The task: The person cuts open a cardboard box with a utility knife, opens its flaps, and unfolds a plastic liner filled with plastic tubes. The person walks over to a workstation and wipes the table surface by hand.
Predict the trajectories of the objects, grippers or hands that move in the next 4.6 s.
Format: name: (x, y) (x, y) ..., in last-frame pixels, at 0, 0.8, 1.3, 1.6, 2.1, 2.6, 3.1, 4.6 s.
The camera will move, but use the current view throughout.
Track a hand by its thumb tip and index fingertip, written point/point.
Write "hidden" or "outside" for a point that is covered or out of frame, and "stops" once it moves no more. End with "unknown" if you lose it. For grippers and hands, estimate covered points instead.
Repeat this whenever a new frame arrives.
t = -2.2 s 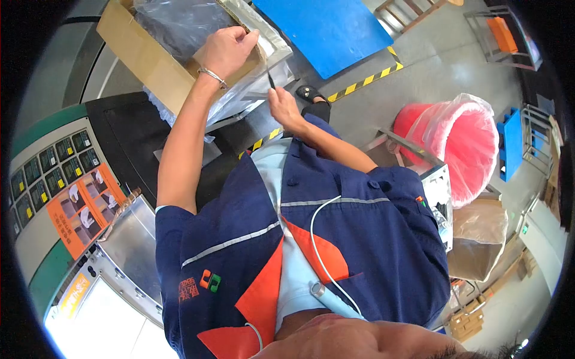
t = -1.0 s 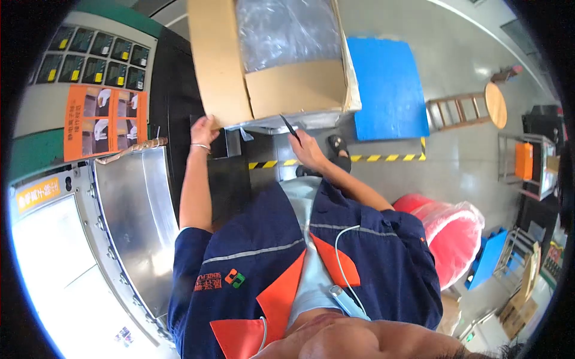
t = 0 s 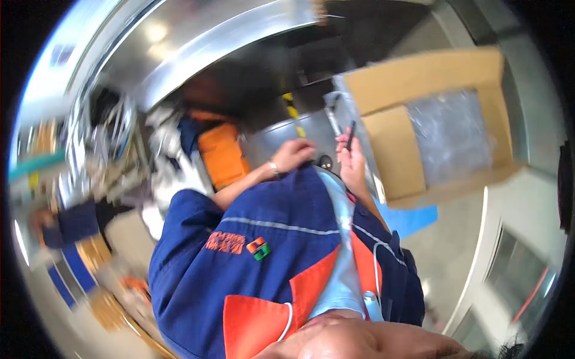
cardboard box: (431, 130) (431, 130) (431, 130) (431, 130) (431, 130) (435, 136) (437, 138) (450, 138)
black utility knife: (350, 137) (218, 197) (239, 266) (244, 263) hidden hidden hidden hidden
left hand: (311, 151)/(312, 148) (228, 199)/(231, 196) (243, 272)/(242, 271) (243, 271)/(245, 270) (213, 240)/(214, 238) (236, 169)/(238, 168) (345, 134)/(355, 131) (405, 106)/(404, 87)
right hand: (342, 149)/(344, 131) (271, 177)/(265, 164) (248, 192)/(247, 186) (249, 196)/(245, 191) (322, 148)/(319, 135) (415, 201)/(424, 194) (421, 202)/(435, 206) (498, 166)/(503, 165)

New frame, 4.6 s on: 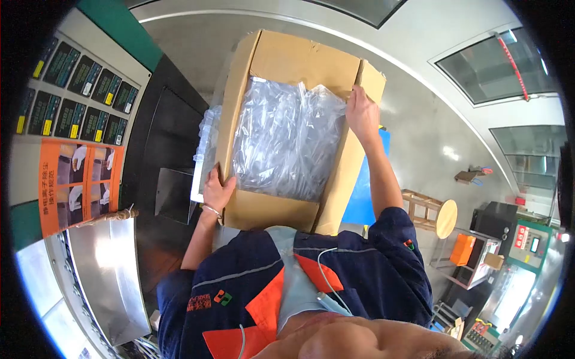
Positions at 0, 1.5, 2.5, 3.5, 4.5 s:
cardboard box: (292, 135) (272, 171) (288, 137) (288, 137) (293, 113)
clear plastic liner: (287, 139) (278, 157) (291, 141) (289, 137) (295, 104)
left hand: (233, 179)/(217, 163) (230, 256)/(232, 265) (275, 172)/(263, 166) (271, 148)/(275, 140) (270, 17)/(281, 28)
right hand: (352, 98)/(356, 87) (280, 132)/(276, 112) (274, 120)/(284, 109) (332, 116)/(330, 106) (370, 51)/(350, 50)

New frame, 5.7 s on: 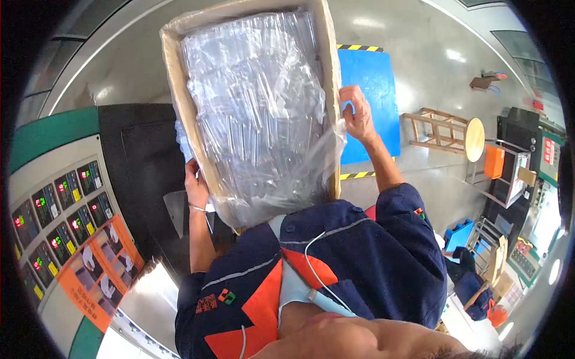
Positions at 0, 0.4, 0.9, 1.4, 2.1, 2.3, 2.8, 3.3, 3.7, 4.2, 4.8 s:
cardboard box: (256, 112) (256, 112) (256, 112) (256, 112) (256, 112) (278, 140) (283, 135) (282, 139) (276, 138) (277, 137) (243, 173)
clear plastic liner: (259, 117) (260, 127) (264, 129) (263, 130) (274, 145) (277, 149) (282, 136) (281, 137) (277, 132) (280, 126) (259, 149)
left hand: (203, 167)/(198, 159) (206, 182)/(202, 175) (206, 178)/(207, 174) (202, 177)/(200, 175) (217, 211)/(218, 209) (218, 215)/(221, 214) (220, 202)/(222, 202) (226, 217)/(226, 218) (235, 209)/(235, 210) (234, 212)/(240, 213) (226, 333)/(218, 325)
right hand: (350, 108)/(343, 102) (353, 165)/(346, 162) (357, 210)/(350, 203) (343, 196)/(342, 189) (341, 194)/(333, 191) (342, 198)/(338, 195) (332, 181)/(329, 181) (306, 238)/(307, 229) (295, 271)/(294, 262) (314, 244)/(314, 239) (307, 196)/(308, 190)

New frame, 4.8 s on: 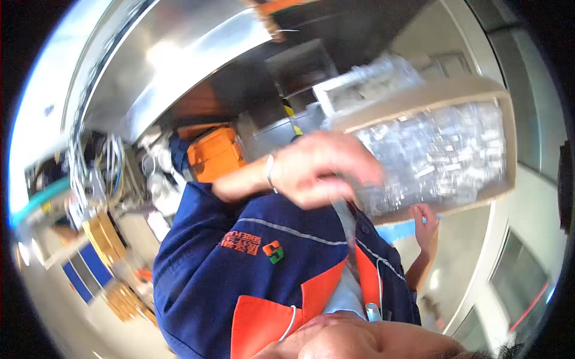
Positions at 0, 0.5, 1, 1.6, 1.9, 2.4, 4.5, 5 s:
cardboard box: (427, 153) (366, 181) stops
left hand: (352, 197)/(372, 182) (194, 330)/(151, 348) (160, 338)/(156, 349) (155, 329)/(152, 330) (170, 358)/outside (174, 356)/(180, 357) unknown
right hand: (416, 209)/(415, 206) (359, 198)/(360, 190) (267, 234)/(264, 225) (211, 227)/(204, 222) (208, 224)/(201, 218) (204, 226)/(199, 221) unknown

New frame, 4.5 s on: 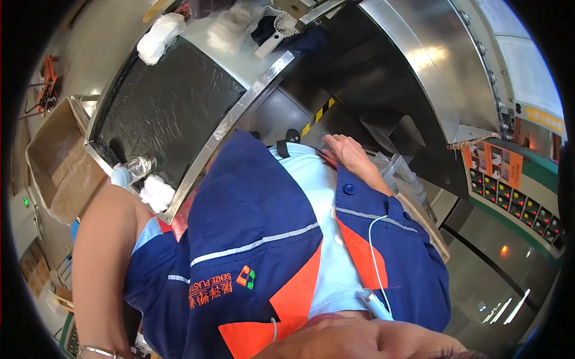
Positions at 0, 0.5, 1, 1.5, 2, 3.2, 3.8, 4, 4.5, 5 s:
reddish-brown smartphone: hidden hidden hidden hidden hidden (123, 14) (148, 23) (149, 25) (134, 24) (78, 146)

